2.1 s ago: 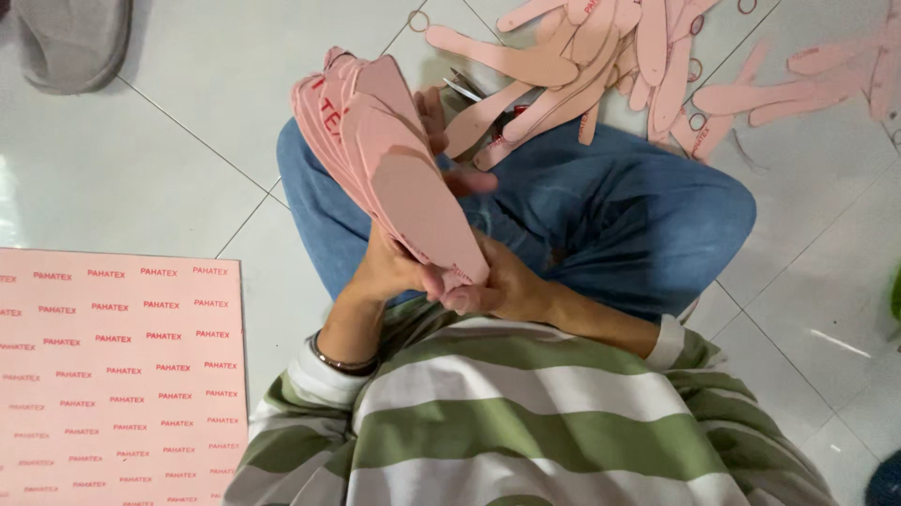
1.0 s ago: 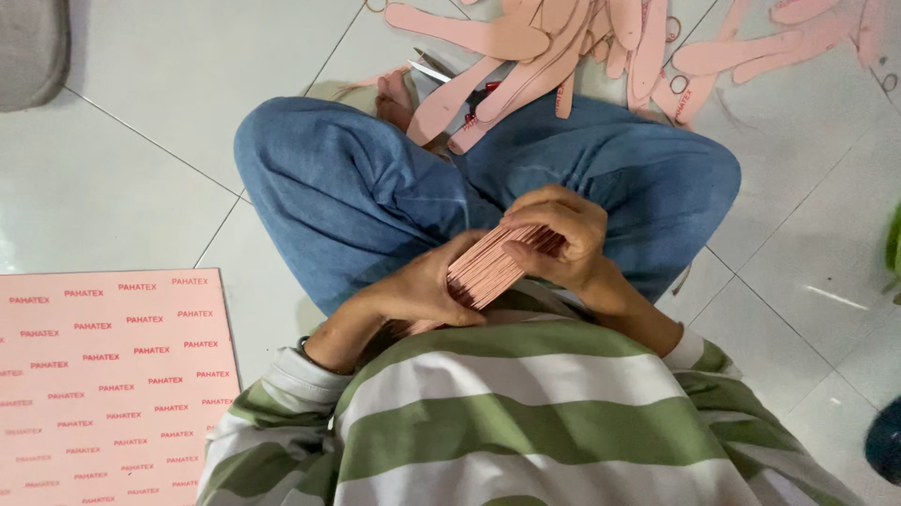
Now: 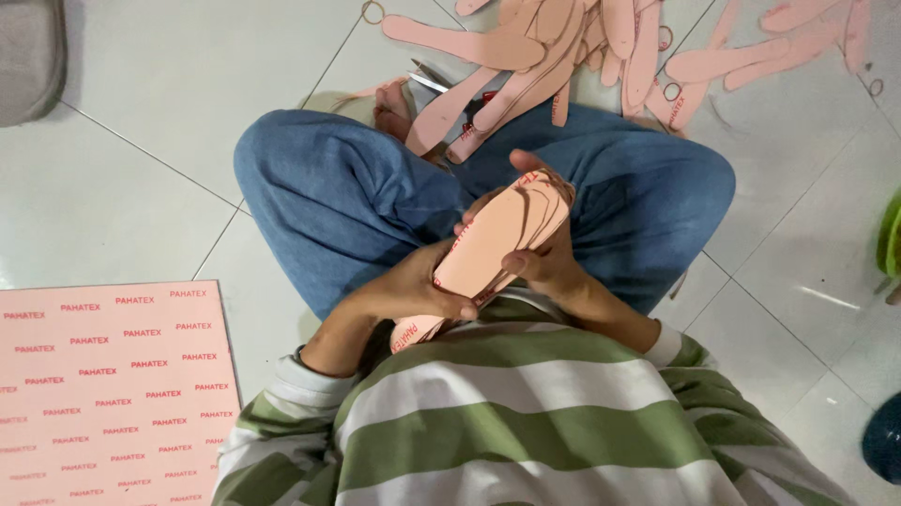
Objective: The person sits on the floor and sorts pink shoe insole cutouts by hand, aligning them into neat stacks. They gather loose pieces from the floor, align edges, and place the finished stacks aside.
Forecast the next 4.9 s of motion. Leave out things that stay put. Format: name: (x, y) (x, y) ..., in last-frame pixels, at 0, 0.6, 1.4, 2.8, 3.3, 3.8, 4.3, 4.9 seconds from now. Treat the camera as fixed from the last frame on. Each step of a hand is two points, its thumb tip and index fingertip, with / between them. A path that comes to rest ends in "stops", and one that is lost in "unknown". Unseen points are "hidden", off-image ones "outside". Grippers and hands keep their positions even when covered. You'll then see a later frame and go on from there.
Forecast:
stack of pink insoles: (490, 250) (499, 234) (446, 218) (473, 214) (406, 213) (437, 240) (472, 175) (464, 209)
thin rubber band: hidden hidden hidden hidden hidden (528, 246) (488, 238) (469, 223)
left hand: (476, 316)/(487, 252) (488, 303)/(463, 222) (474, 284)/(455, 238) (496, 296)/(480, 250) (479, 285)/(456, 241) (453, 349)/(465, 283) (456, 252)/(434, 200) (481, 294)/(468, 216)
right hand: (506, 261)/(518, 153) (488, 249)/(525, 150) (479, 88)/(424, 71) (500, 234)/(498, 194) (490, 249)/(486, 223) (651, 169)/(583, 156) (561, 303)/(491, 249) (544, 190)/(534, 187)

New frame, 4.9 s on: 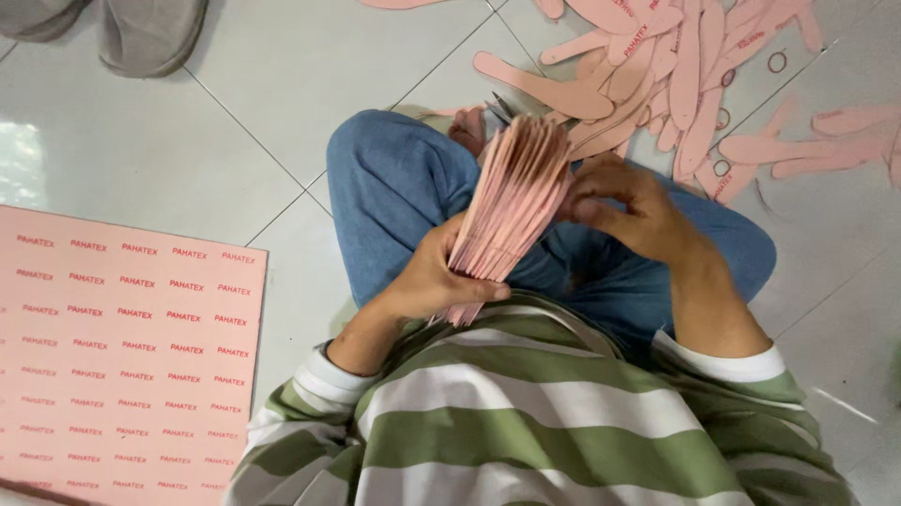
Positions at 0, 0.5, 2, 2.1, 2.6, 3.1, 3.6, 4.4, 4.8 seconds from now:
stack of pink insoles: (507, 214) (466, 186) (504, 209) (486, 213) (219, 65) (150, 54) (164, 68) stops
pile of loose pink insoles: (650, 70) (650, 70) (650, 70) (650, 70) (650, 70) (650, 70) (672, 54) (633, 5) (633, 5)
left hand: (504, 293)/(506, 224) (502, 274)/(494, 202) (504, 242)/(470, 202) (502, 247)/(468, 209) (157, 89)/(231, 54) (168, 60)/(125, 50) (294, 153)/(256, 108) (255, 186)/(209, 182) (261, 195)/(215, 193)
right hand: (575, 214)/(566, 212) (607, 224)/(595, 234) (501, 287)/(490, 165) (479, 281)/(489, 171) (571, 218)/(577, 177) (644, 218)/(658, 181) (561, 133)/(585, 89) (519, 192)/(521, 145) (466, 121)/(475, 84)

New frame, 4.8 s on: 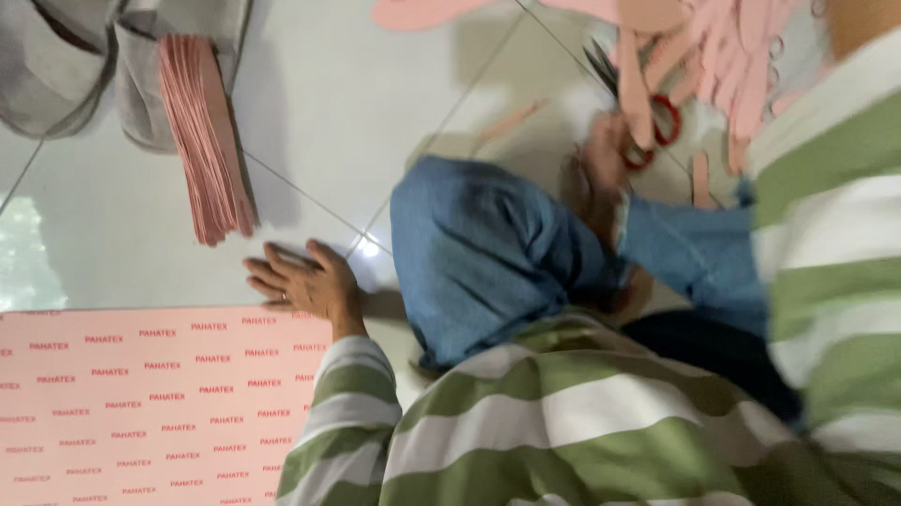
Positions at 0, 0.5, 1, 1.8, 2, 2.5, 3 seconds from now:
left hand: (311, 241)/(263, 249) (310, 269)/(265, 275) (313, 252)/(288, 234) outside outside outside outside

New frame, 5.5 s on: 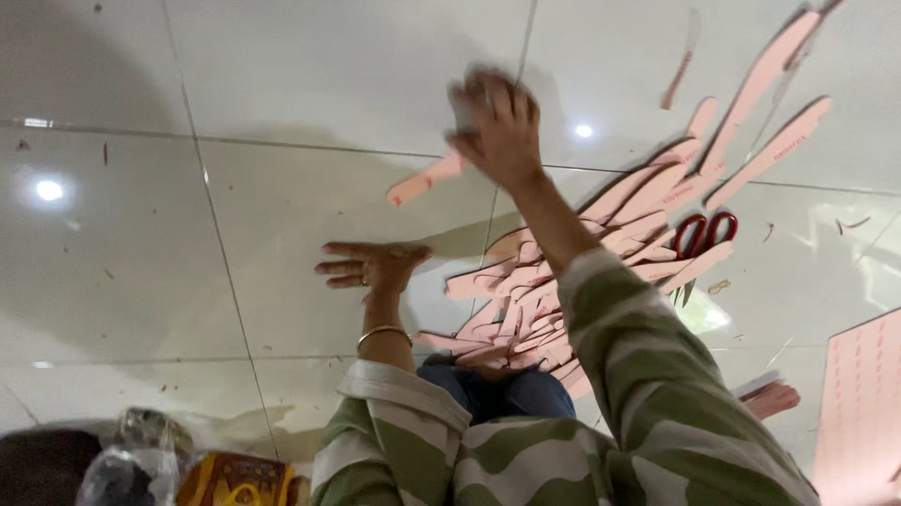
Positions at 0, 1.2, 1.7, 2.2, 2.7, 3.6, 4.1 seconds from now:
narrow pink insole: hidden hidden (552, 466) (478, 500) (470, 498) (426, 395) (428, 402)
left hand: (427, 242)/(325, 253) (394, 226)/(299, 212) (416, 351)/(396, 301) (447, 484)/(452, 428) outside (431, 403)/(440, 391) (433, 409)/(441, 396)
right hand: (449, 136)/(456, 83) (643, 269)/(652, 266) (575, 493)/(581, 487) outside outside (545, 358)/(566, 337) (570, 340)/(591, 337)

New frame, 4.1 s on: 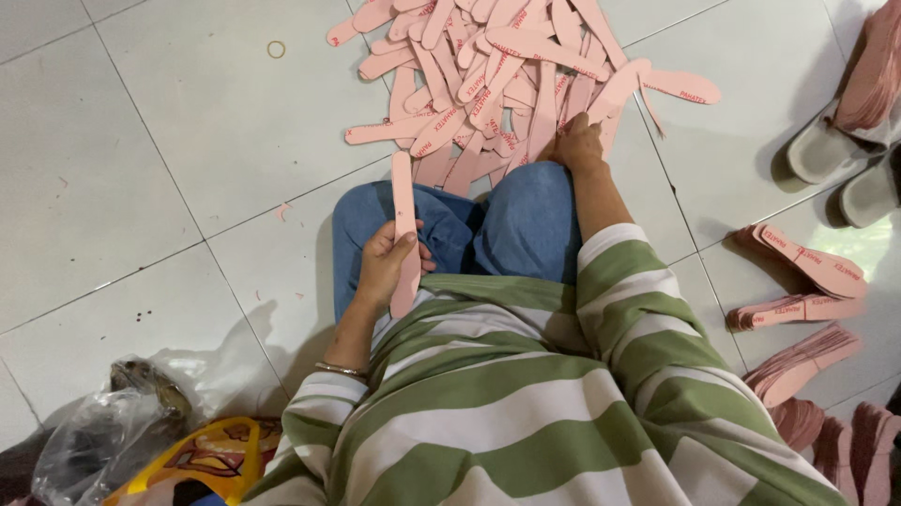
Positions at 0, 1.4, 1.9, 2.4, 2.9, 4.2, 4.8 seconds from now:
pink insole: hidden (591, 46) (456, 239) (457, 240) (459, 238) (475, 216) (471, 220)
pink insole: hidden (562, 91) (440, 188) (443, 186) (445, 184) (460, 139) (460, 139)
left hand: (413, 234)/(421, 225) (413, 227)/(420, 217) (437, 244)/(426, 224) (438, 246)/(426, 226) (434, 245)/(425, 222) (444, 270)/(429, 245) (441, 272)/(428, 252)
right hand: (550, 129)/(571, 112) (550, 99)/(565, 81) (458, 260)/(446, 246) (457, 263)/(448, 253) (461, 260)/(451, 249) (479, 234)/(466, 218) (476, 237)/(462, 226)

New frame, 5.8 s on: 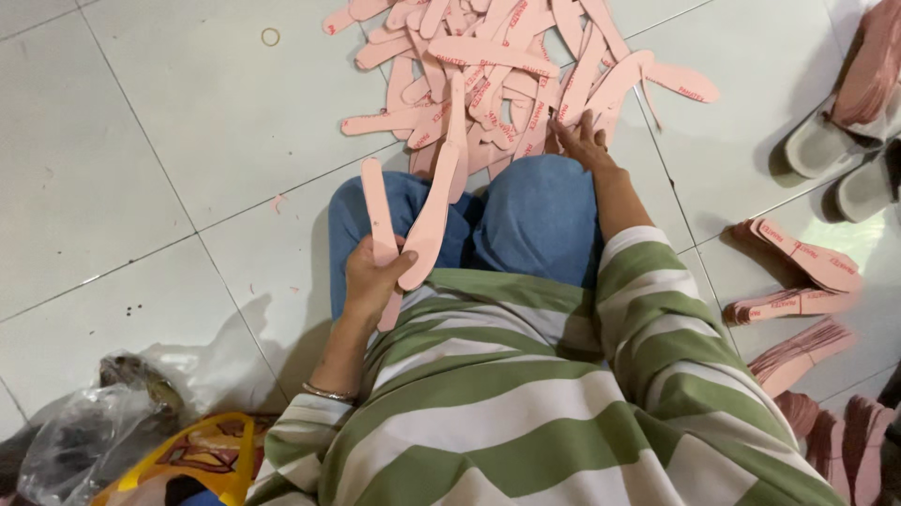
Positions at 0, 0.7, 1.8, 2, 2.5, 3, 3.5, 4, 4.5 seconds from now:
narrow pink insole: (384, 242) (382, 241) (383, 237) (386, 238) (387, 237) (383, 238) (380, 230) (389, 223) (448, 242)
pink insole: (434, 218) (431, 216) (428, 213) (432, 210) (430, 213) (426, 211) (428, 176) (435, 208) (467, 198)
pink insole: (614, 90) (614, 90) (614, 90) (614, 90) (602, 100) (589, 88) (558, 173) (553, 205) (525, 253)
left hand: (414, 254)/(401, 244) (413, 250)/(399, 241) (413, 249)/(401, 240) (416, 247)/(402, 236) (416, 248)/(403, 238) (408, 250)/(398, 236) (419, 245)/(401, 231) (420, 241)/(406, 226) (482, 283)/(468, 253)
right hand: (547, 144)/(542, 113) (539, 150)/(535, 130) (540, 147)/(539, 135) (542, 141)/(542, 130) (566, 108)/(569, 112) (624, 82)/(601, 87) (598, 188)/(604, 180) (568, 221)/(565, 214) (534, 238)/(524, 225)

